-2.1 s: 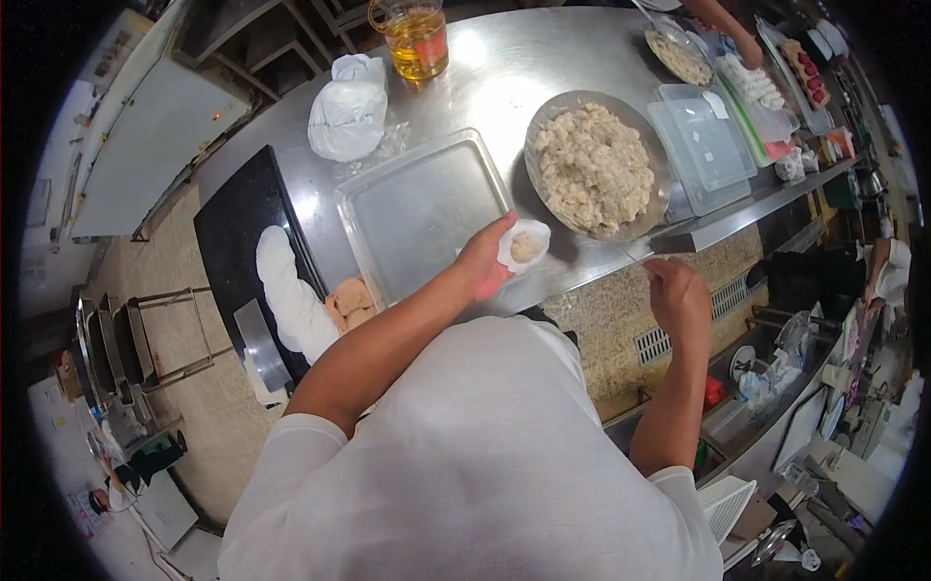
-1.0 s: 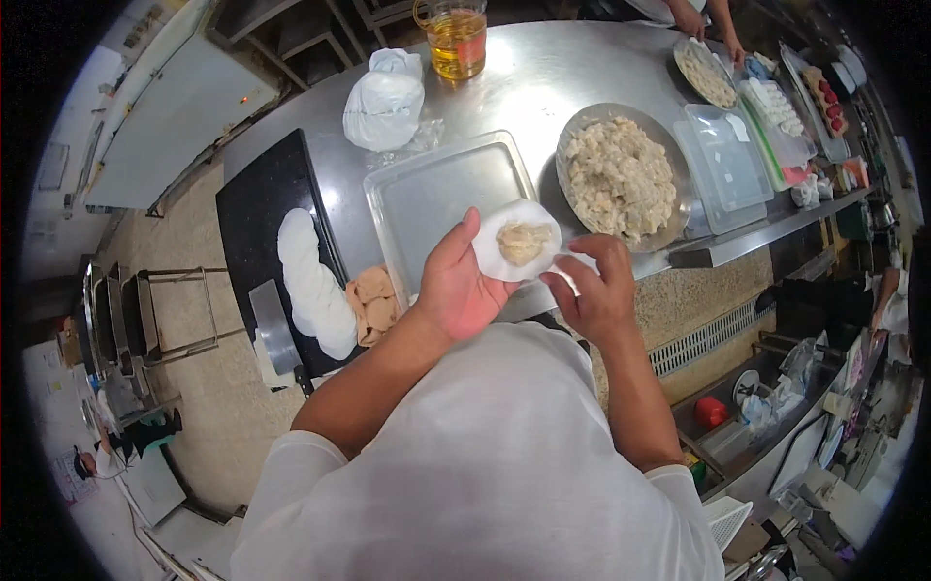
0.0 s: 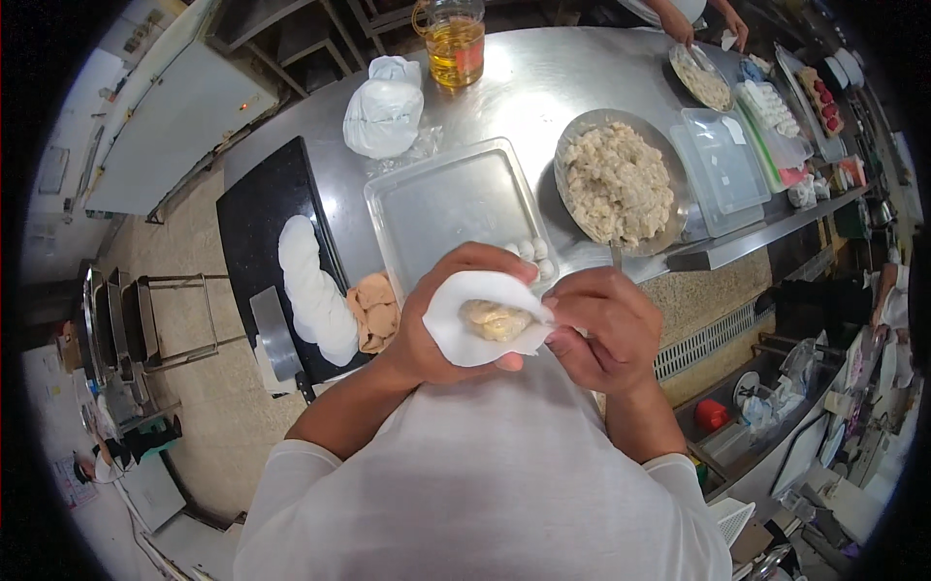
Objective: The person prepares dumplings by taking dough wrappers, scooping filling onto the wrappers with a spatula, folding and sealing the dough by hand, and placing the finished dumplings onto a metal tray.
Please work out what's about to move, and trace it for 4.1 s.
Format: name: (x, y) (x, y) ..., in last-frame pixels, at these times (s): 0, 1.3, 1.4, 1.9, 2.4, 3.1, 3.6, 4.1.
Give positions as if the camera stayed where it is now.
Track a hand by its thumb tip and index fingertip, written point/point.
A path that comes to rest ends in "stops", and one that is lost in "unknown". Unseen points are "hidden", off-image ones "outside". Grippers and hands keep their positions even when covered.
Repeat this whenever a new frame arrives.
white dumpling wrapper: (487, 317) (493, 313) (508, 308) (508, 303) (530, 293) (530, 279) (505, 277) (500, 294)
left hand: (532, 366)/(525, 292) (519, 334)/(514, 290) (518, 335)/(515, 286) (517, 328)/(525, 281) (507, 314)/(515, 270) (507, 278)/(515, 227) (484, 279)/(502, 238) (486, 295)/(501, 264)
right hand: (535, 326)/(552, 311) (536, 322)/(535, 302) (539, 315)/(542, 296) (533, 310)/(535, 290) (530, 306)/(536, 284) (527, 291)/(538, 268) (510, 297)/(505, 259) (510, 313)/(504, 288)

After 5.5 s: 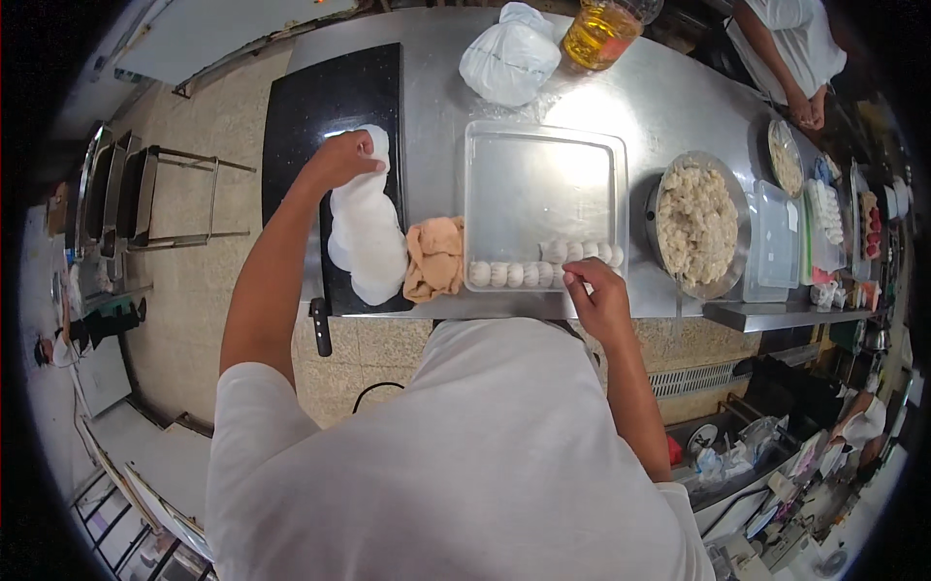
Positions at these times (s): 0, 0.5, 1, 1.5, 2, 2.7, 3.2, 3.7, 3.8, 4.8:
metal spatula: (679, 308) (679, 308) (679, 308) (679, 308) (679, 308) (697, 299) (687, 285) (693, 296) (691, 297) (677, 278)
white dumpling wrapper: (573, 276) (543, 279) (531, 276) (540, 281) (552, 285) hidden hidden hidden hidden hidden
white dumpling wrapper: hidden hidden hidden (371, 139) (349, 135) (458, 154) (597, 279) (595, 277) (606, 279) (620, 231)
left hand: (378, 164)/(361, 156) (377, 166)/(365, 158) (377, 163)/(375, 160) (365, 154)/(371, 152) (336, 148)/(334, 131) (425, 131)/(456, 130) (581, 255)/(587, 239) (572, 277)/(585, 270) (585, 284)/(590, 279) (618, 202)/(622, 208)
right hand: (569, 275)/(568, 269) (540, 279)/(541, 273) (528, 276)/(528, 270) (537, 285)/(536, 280) (549, 289)/(550, 282) (708, 323)/(707, 315) (703, 321)/(699, 308) (708, 332)/(706, 319) (709, 330)/(705, 317) (687, 315)/(685, 299)

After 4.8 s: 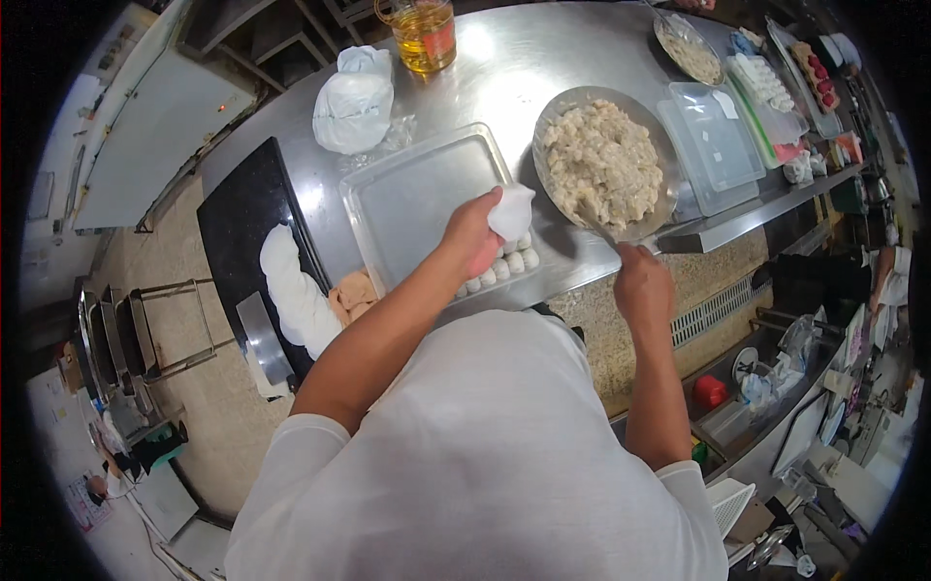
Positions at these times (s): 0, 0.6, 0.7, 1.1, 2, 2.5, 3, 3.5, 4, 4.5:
metal spatula: (601, 229) (565, 238) (566, 241) (562, 237) (632, 264) stops
white dumpling wrapper: (511, 214) (535, 219) (532, 223) (525, 212) (471, 242) (441, 321) (448, 313) (459, 316) (466, 306) (487, 302)
left hand: (497, 187)/(512, 188) (512, 185)/(539, 198) (509, 186)/(541, 201) (495, 175)/(536, 191) (408, 226)/(480, 213) (490, 357)/(471, 287) (491, 357)/(480, 297) (494, 341)/(486, 301) (490, 332)/(486, 294) (485, 325)/(484, 288)
right hand: (630, 263)/(623, 246) (601, 279)/(594, 257) (605, 281)/(596, 259) (614, 279)/(606, 261) (514, 272)/(524, 258) (497, 326)/(507, 305) (507, 328)/(510, 312) (506, 315)/(513, 298) (506, 317)/(507, 302) (503, 309)/(503, 293)

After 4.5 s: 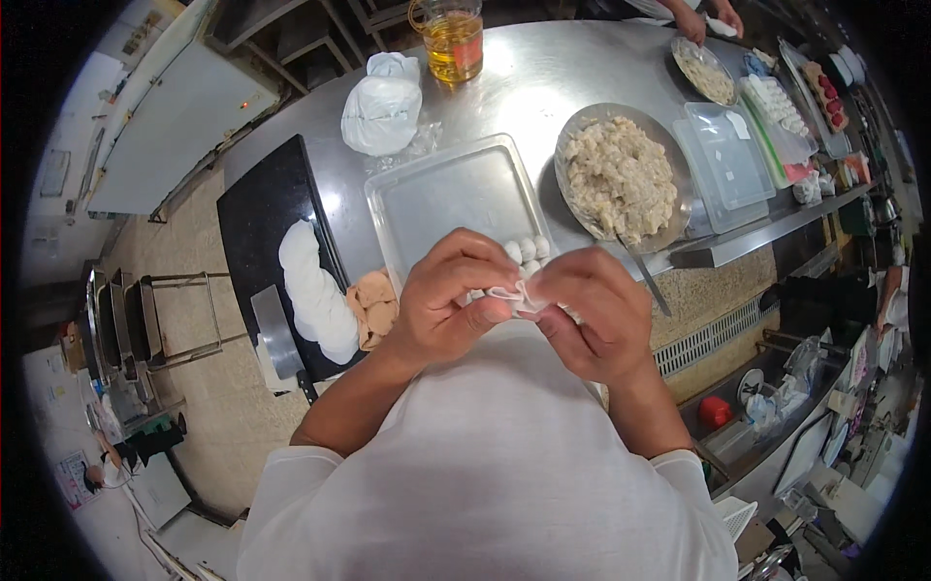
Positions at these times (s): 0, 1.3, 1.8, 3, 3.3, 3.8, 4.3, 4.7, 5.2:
white dumpling wrapper: (515, 296) (508, 279) (503, 305) (478, 269) (470, 270) stops
left hand: (511, 318)/(511, 284) (489, 280)/(499, 224) (485, 306)/(496, 269) (339, 296)/(324, 279) (336, 287)/(319, 277) (342, 293)/(330, 282) (346, 298)/(341, 292) (345, 299)/(339, 295) (333, 303)/(333, 292)
right hand: (528, 305)/(531, 288) (505, 316)/(506, 262) (506, 321)/(498, 294) (479, 275)/(469, 257) (435, 289)/(429, 276) (389, 294)/(385, 286) (368, 286)/(361, 282) (371, 285)/(360, 281) (344, 289)/(325, 270)

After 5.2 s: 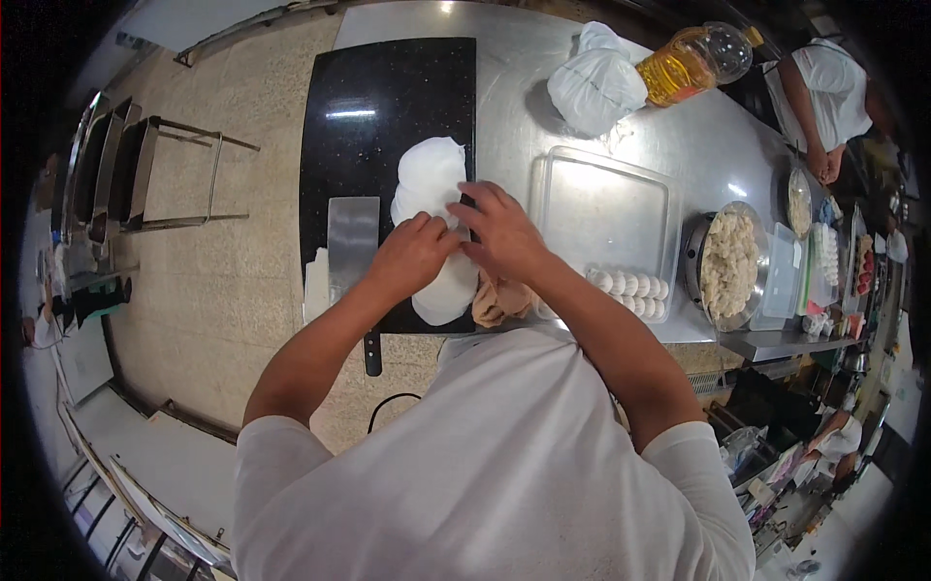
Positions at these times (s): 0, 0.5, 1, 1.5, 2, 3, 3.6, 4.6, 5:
white dumpling wrapper: hidden hidden hidden hidden hidden hidden (616, 254) (725, 261) (655, 290)
stack of white dough wrappers: (431, 176) (405, 170) (500, 198) (821, 277) (797, 273) stops
stack of white dough wrappers: (447, 286) (447, 286) (447, 286) (417, 249) (417, 249) (418, 252) (586, 300) (620, 189) (593, 188)
left hand: (440, 247)/(447, 236) (345, 141)/(358, 113) (345, 270)/(340, 264) (429, 298)/(398, 270) (441, 297)/(401, 272) (409, 245)/(402, 235) (608, 281)/(609, 243) (624, 188)/(619, 154) (647, 240)/(665, 262)
right hand: (466, 239)/(455, 208) (418, 179)/(425, 166) (523, 197)/(529, 192) (803, 329)/(799, 314) (649, 315)/(648, 295) (618, 318)/(613, 301) (613, 295)/(635, 293) (734, 271)/(748, 262) (686, 313)/(696, 297)

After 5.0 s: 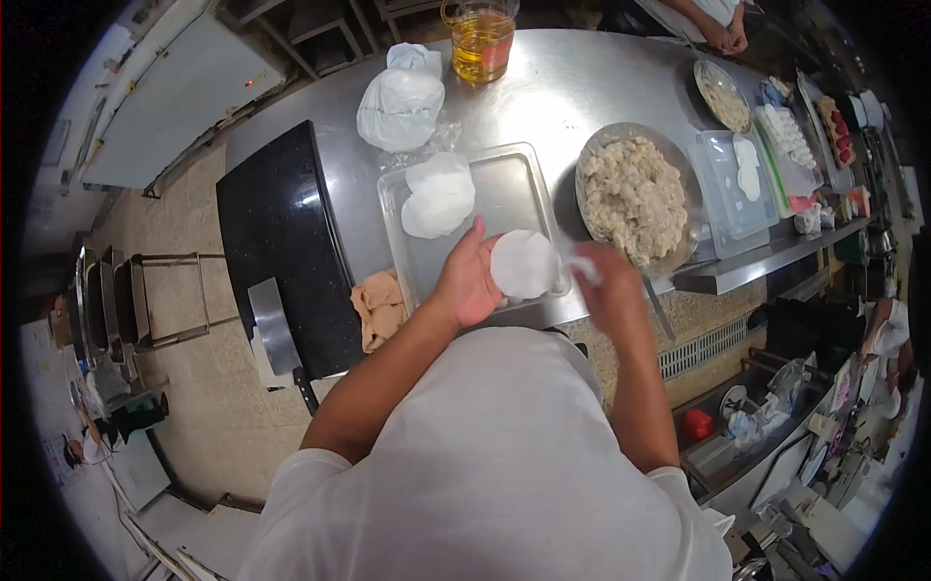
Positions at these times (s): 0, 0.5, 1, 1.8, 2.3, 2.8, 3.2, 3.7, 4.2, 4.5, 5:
metal spatula: (658, 306) (655, 268) (643, 267) (629, 241) (629, 232) (630, 250) (623, 250) (591, 255) (651, 263) (626, 256) (599, 270)
white dumpling wrapper: (524, 264) (524, 265) (549, 250) (537, 237) (550, 240) (552, 234) (557, 228) (559, 228) (545, 228) (553, 238) (562, 247)
left hand: (484, 219)/(526, 230) (516, 259)/(530, 240) (545, 226)/(561, 238) (532, 212)/(547, 224) (542, 210)/(556, 224) (547, 204)/(560, 218) (551, 197)/(564, 210) (543, 191)/(563, 205) (527, 195)/(549, 206) (538, 202)/(557, 213) (549, 207)/(571, 224)
right hand: (581, 274)/(586, 251) (691, 292)/(688, 293) (667, 293)/(662, 287) (662, 274)/(654, 267) (655, 265)/(646, 254) (666, 282)/(658, 277) (645, 284)/(637, 271) (617, 298)/(613, 281) (653, 285)/(647, 271) (651, 285)/(645, 279) (635, 306)/(629, 290)

